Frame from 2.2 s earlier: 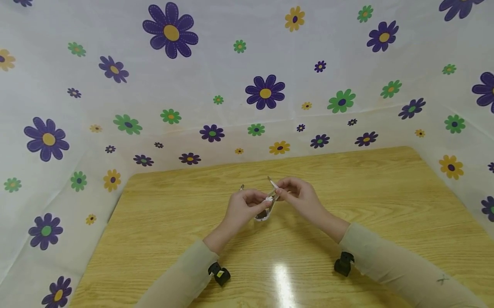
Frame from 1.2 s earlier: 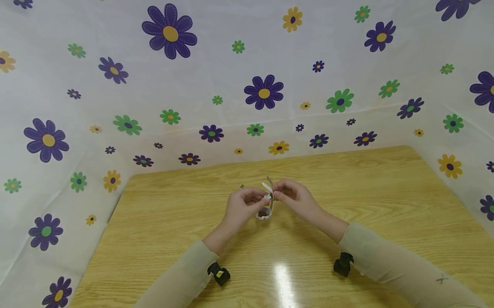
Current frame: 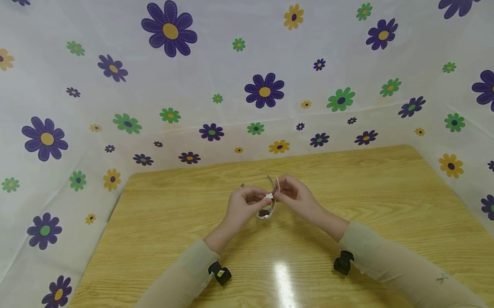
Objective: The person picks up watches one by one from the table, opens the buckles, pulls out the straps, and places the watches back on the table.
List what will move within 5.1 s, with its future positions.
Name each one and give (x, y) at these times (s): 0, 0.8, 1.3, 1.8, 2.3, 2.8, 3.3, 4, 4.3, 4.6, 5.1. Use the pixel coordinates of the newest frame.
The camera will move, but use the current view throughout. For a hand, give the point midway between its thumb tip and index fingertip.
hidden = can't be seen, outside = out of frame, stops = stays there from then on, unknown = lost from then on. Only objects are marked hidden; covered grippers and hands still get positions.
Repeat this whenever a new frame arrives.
white-strap wristwatch: (264, 215) (268, 216) (269, 213) (268, 215) (268, 215) (272, 213) (273, 211) (273, 214) stops

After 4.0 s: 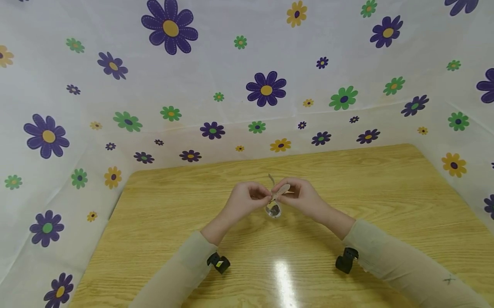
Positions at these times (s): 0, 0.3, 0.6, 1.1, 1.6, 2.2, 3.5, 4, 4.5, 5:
white-strap wristwatch: (274, 213) (273, 214) (272, 214) (271, 213) (264, 211) (262, 208) (262, 207) (262, 206) (265, 207) (268, 205)
left hand: (262, 195) (261, 197) (261, 197) (260, 195) (257, 192) (259, 189) (258, 189) (258, 185) stops
right hand: (265, 192) (265, 192) (264, 192) (265, 191) (264, 188) (263, 186) (265, 184) (265, 181) (263, 187) (265, 185)

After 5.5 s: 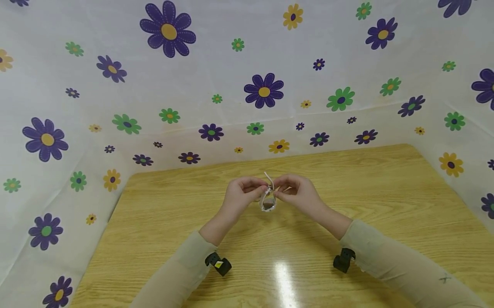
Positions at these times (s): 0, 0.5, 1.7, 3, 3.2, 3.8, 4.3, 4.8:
left hand: (258, 184) (257, 184) (253, 183) (249, 181) (248, 181) (245, 181) (241, 183) (237, 187)
right hand: (264, 186) (265, 189) (271, 188) (275, 184) (275, 183) (276, 182) (274, 185) (272, 191)

